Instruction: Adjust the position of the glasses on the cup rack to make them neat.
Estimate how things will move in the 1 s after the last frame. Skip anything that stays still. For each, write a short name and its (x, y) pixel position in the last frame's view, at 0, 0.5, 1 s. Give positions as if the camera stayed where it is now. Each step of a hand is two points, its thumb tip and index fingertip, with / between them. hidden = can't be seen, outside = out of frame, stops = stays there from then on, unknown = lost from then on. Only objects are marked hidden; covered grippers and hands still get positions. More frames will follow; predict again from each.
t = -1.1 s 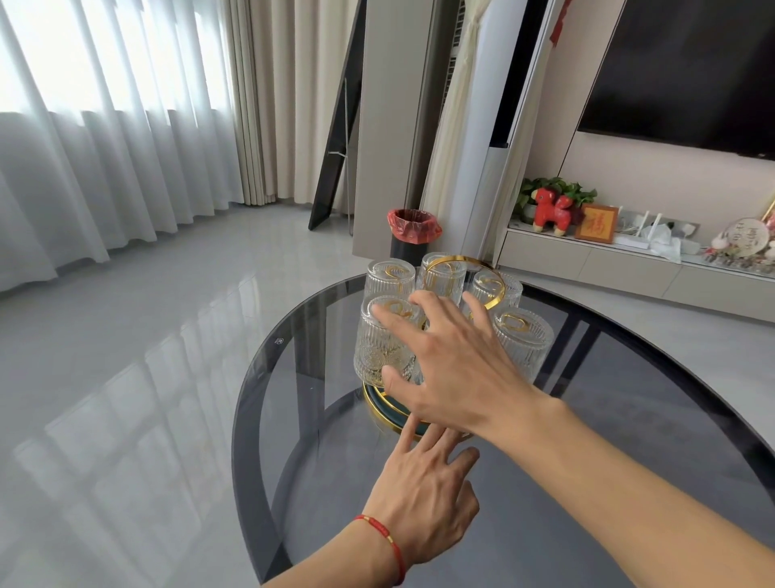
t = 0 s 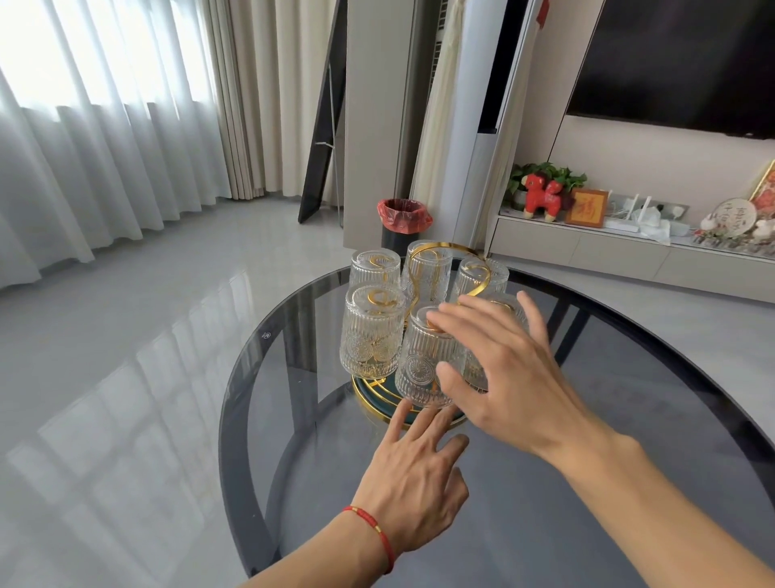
right hand: (440, 360)/(429, 314) (454, 365)/(437, 324) (451, 373)/(436, 331)

